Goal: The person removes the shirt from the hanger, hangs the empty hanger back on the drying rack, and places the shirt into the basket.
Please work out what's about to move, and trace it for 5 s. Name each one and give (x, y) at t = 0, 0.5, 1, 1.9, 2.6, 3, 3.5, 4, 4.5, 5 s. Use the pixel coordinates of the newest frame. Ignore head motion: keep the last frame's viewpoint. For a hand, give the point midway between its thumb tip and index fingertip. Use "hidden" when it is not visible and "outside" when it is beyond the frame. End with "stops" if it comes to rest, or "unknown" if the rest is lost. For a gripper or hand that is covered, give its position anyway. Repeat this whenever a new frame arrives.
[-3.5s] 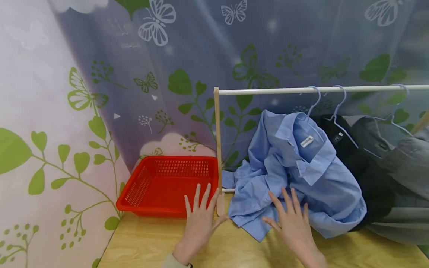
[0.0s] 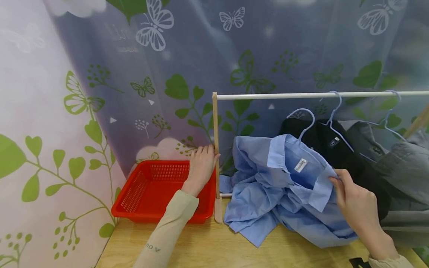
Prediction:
light blue collared shirt: (288, 186) (286, 196) (284, 206) (280, 207) (276, 210) (269, 214) (264, 213) stops
light blue wire hanger: (298, 144) (291, 161) (283, 179) (280, 181) (275, 184) (267, 190) (260, 190) (265, 189) (261, 189) (256, 191)
left hand: (216, 152) (216, 152) (217, 153) (223, 185) (220, 194) (211, 202) (205, 206) (199, 209) (199, 213) (208, 214)
right hand: (326, 174) (322, 186) (316, 199) (312, 202) (310, 201) (304, 204) (305, 205) (311, 201) (307, 201) (303, 202)

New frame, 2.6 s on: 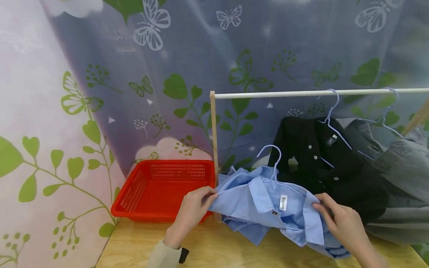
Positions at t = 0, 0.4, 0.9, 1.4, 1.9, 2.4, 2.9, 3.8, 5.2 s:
light blue collared shirt: (275, 208) (267, 212) (263, 212) (263, 212) (262, 212) (263, 214) (261, 218) (260, 215) (256, 214)
light blue wire hanger: (273, 182) (265, 188) (259, 189) (263, 188) (259, 188) (255, 190) (245, 191) (238, 195) (246, 201)
left hand: (218, 193) (210, 201) (203, 205) (198, 208) (198, 212) (207, 213) (216, 206) (211, 201) (217, 204)
right hand: (308, 199) (302, 203) (303, 203) (309, 200) (305, 199) (301, 200) (292, 203) (298, 198) (296, 195)

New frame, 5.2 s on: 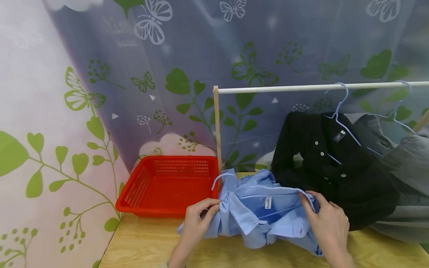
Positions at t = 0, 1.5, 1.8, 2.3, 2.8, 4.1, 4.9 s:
light blue wire hanger: (249, 198) (259, 199) (255, 194) (252, 191) (256, 198) (257, 204) (275, 196)
left hand: (221, 201) (225, 201) (222, 197) (219, 195) (225, 199) (230, 204) (223, 204)
right hand: (301, 192) (297, 191) (295, 197) (302, 190) (290, 186) (269, 204) (292, 195)

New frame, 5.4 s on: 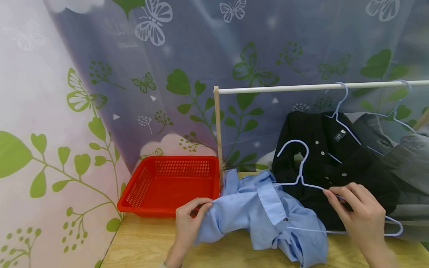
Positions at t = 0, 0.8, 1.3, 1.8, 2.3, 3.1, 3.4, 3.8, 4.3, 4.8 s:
light blue wire hanger: (300, 199) (336, 175) (327, 152) (302, 127) (280, 127) (271, 133) stops
left hand: (212, 200) (207, 199) (213, 203) (212, 205) (213, 205) (214, 205) (213, 205) (215, 205) (222, 205) (235, 210)
right hand: (323, 189) (362, 174) (353, 153) (322, 129) (296, 128) (288, 133) (289, 130) (292, 141) (277, 178) (265, 195)

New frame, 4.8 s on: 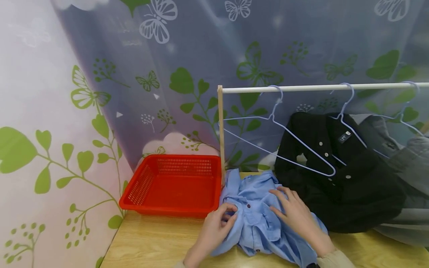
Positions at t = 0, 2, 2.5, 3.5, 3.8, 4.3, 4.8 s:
light blue collared shirt: (263, 217) (257, 222) (253, 220) (251, 223) stops
left hand: (237, 210) (246, 229) (246, 229) (240, 225) (242, 228) (240, 218) (248, 227)
right hand: (267, 196) (290, 243) (265, 216) (250, 217) (252, 227) (251, 231) (250, 227)

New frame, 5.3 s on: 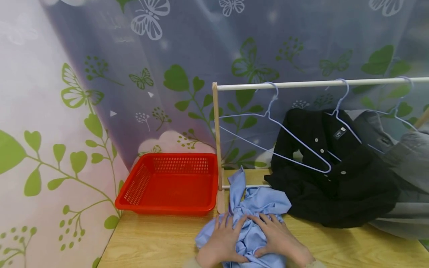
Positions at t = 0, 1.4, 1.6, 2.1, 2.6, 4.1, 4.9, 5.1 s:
light blue collared shirt: (248, 223) (250, 210) (242, 202) (193, 173) (178, 175) (186, 183) (189, 184) (189, 184)
left hand: (247, 232) (245, 203) (238, 194) (193, 159) (179, 158) (177, 189) (182, 178) (190, 181)
right hand: (249, 229) (253, 203) (246, 194) (204, 161) (189, 162) (190, 188) (203, 181) (210, 182)

